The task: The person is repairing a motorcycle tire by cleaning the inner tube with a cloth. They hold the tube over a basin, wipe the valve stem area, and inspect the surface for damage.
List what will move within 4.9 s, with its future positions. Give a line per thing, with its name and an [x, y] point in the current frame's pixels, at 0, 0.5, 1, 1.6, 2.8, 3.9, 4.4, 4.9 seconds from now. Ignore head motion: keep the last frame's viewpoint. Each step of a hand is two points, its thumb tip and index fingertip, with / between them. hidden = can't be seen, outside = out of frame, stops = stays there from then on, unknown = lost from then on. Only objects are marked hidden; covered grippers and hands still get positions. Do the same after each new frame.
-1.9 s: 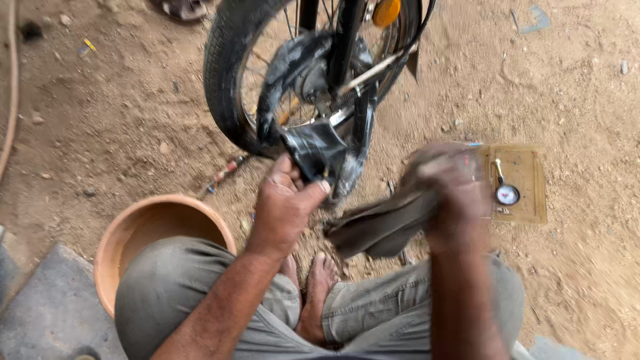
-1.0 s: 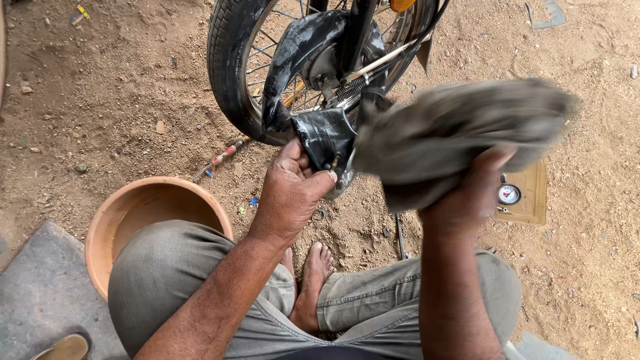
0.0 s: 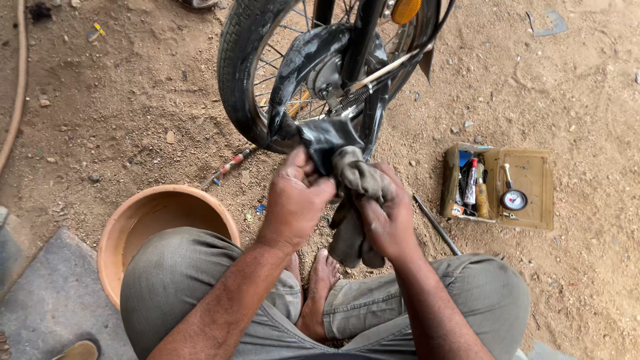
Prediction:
black rubber inner tube: [328, 136] [325, 140] [340, 149] [344, 152] [404, 191] [352, 163] [338, 148] [332, 138]
grey-brown cloth rag: [358, 203] [381, 203] [356, 210] [389, 236] [448, 270] [386, 232] [450, 181] [420, 187]
left hand: [333, 177]/[336, 154] [333, 181]/[332, 145] [343, 191]/[344, 159] [348, 191]/[351, 161] [397, 267]/[412, 212] [343, 172]/[352, 173] [314, 146]/[332, 154] [310, 144]/[327, 149]
right hand: [359, 194]/[352, 177] [386, 184]/[383, 177] [359, 177]/[366, 168] [372, 200]/[375, 191] [447, 241]/[440, 235] [406, 178]/[399, 161] [511, 153]/[490, 134] [468, 152]/[428, 138]

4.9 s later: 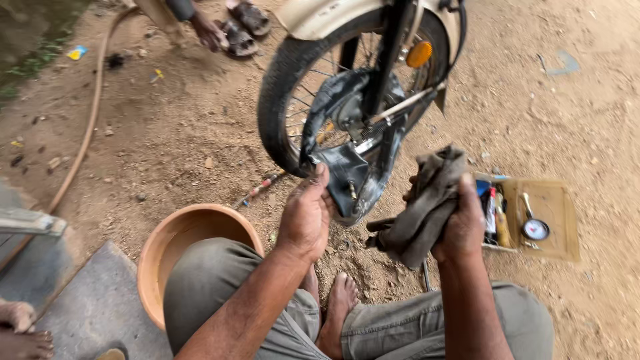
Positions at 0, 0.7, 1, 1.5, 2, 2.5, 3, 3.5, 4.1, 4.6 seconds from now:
black rubber inner tube: [342, 163] [355, 168] [345, 162] [346, 164] [344, 167] [349, 170] [348, 168] stops
grey-brown cloth rag: [425, 208] [365, 201] [378, 243] [351, 213] [392, 222] [368, 207] [371, 223] [381, 251] [386, 241] [373, 221]
left hand: [322, 168]/[338, 173] [342, 184]/[358, 191] [323, 170]/[332, 177] [326, 175]/[339, 176] [323, 172]/[337, 177] [326, 177]/[340, 181] [328, 178]/[341, 185] [321, 172]/[336, 173] [321, 172]/[338, 176] [325, 178]/[340, 186]
right hand: [468, 176]/[431, 163] [377, 207]/[370, 187] [376, 239]/[370, 222] [354, 228]/[349, 202] [406, 196]/[399, 190] [366, 202]/[362, 188] [368, 204]/[370, 195] [378, 215]/[373, 208] [377, 209]/[380, 201] [357, 210]/[366, 196]

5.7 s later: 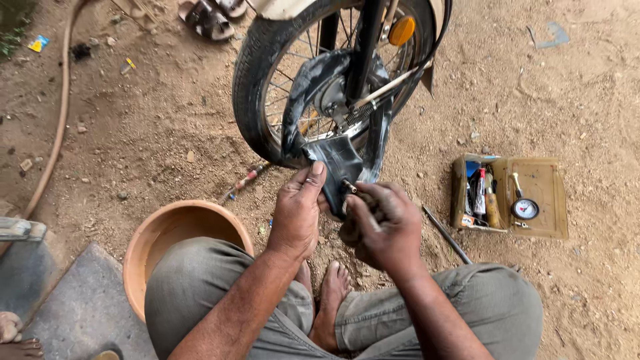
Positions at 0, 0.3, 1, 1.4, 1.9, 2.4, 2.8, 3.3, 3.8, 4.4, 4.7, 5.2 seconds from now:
grey-brown cloth rag: [358, 226] [378, 240] [374, 218] [367, 225] [364, 216] [366, 222] [354, 225] [345, 231] [340, 233] [372, 222] [363, 221] [344, 230]
left hand: [315, 165]/[334, 169] [313, 170]/[325, 175] [306, 161]/[322, 161] [317, 163]/[327, 186] [331, 169]/[344, 186] [327, 171]/[341, 185] [319, 168]/[333, 180] [312, 165]/[323, 181] [309, 164]/[324, 169] [304, 163]/[319, 164] [303, 161]/[317, 162] [312, 167]/[328, 172]
right hand: [356, 199]/[363, 187] [395, 192]/[396, 178] [385, 182]/[390, 170] [366, 185]/[367, 175] [347, 190]/[357, 178] [351, 187]/[362, 181] [355, 180]/[363, 179] [356, 180]/[361, 187] [345, 191]/[353, 199] [405, 168]/[404, 171] [384, 177]/[383, 171] [343, 190]/[351, 188]

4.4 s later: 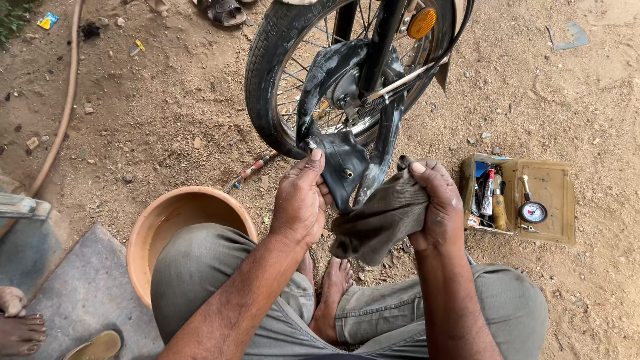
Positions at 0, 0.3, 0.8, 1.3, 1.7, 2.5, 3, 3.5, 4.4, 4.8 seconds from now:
black rubber inner tube: [341, 151] [340, 149] [344, 147] [342, 149] [339, 149] [346, 144] [357, 152] [354, 150] [343, 152] [333, 141]
grey-brown cloth rag: [382, 217] [373, 216] [352, 224] [389, 203] [390, 201] [370, 202] [412, 188] [361, 230] [495, 93] [388, 206]
left hand: [316, 153]/[331, 155] [315, 150]/[329, 153] [323, 157]/[339, 164] [315, 155]/[328, 156] [315, 153]/[330, 153] [335, 157]/[350, 161] [353, 170]/[355, 190] [346, 165]/[357, 180] [320, 152]/[335, 152] [311, 143]/[327, 143]
right hand: [420, 164]/[418, 167] [398, 172]/[396, 166] [354, 183]/[362, 182] [439, 155]/[430, 156] [436, 155]/[428, 154] [377, 181]/[377, 173] [350, 194]/[353, 183] [372, 177]/[369, 175] [486, 150]/[483, 120] [414, 180]/[404, 173]

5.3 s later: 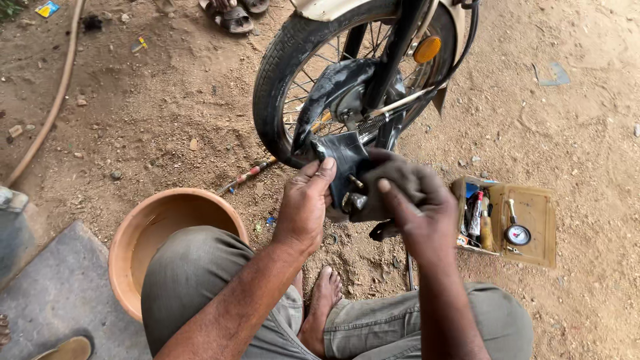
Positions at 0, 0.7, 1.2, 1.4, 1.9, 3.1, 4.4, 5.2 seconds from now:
black rubber inner tube: [342, 151] [357, 157] [366, 158] [362, 157] [347, 158] [374, 165] [399, 172] [368, 166]
grey-brown cloth rag: [385, 190] [362, 213] [358, 224] [364, 206] [411, 207] [354, 222] [329, 239] [351, 239]
left hand: [327, 159]/[345, 160] [353, 183]/[365, 196] [360, 179]/[375, 184] [357, 178]/[371, 184] [332, 163]/[351, 166] [360, 196]/[368, 187] [340, 195]/[341, 192] [357, 210]/[377, 177]
right hand: [387, 188]/[392, 178] [359, 188]/[365, 187] [384, 188]/[377, 181] [356, 194]/[368, 181] [462, 180]/[435, 181] [414, 172]/[400, 171] [435, 178]/[426, 167] [392, 172]/[382, 163]

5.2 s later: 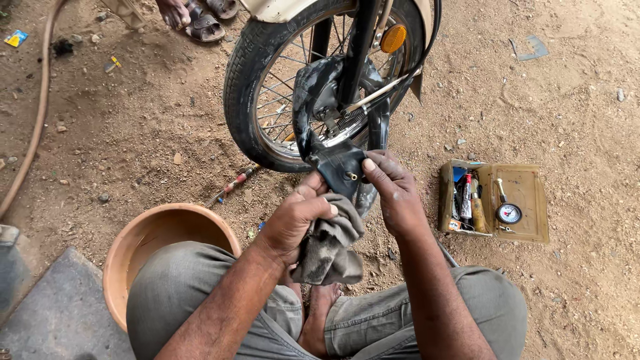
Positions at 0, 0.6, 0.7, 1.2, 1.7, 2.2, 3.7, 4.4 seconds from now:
black rubber inner tube: [341, 163] [320, 137] [317, 135] [317, 137] [318, 156] [308, 151] [310, 155] [313, 157]
grey-brown cloth rag: [330, 240] [334, 218] [332, 218] [377, 206] [406, 216] [394, 186] [385, 211] [396, 187]
left hand: [331, 210]/[351, 174] [328, 196]/[327, 145] [329, 199]/[327, 143] [328, 189]/[324, 142] [295, 158]/[304, 161] [287, 158]/[299, 153] [285, 162]/[300, 151] [286, 164]/[302, 154]
right hand: [367, 165]/[357, 157] [364, 201]/[356, 191] [367, 200]/[360, 194] [418, 173]/[408, 171] [429, 177]/[428, 168] [433, 177]/[434, 161] [415, 193]/[410, 183] [411, 201]/[438, 159]

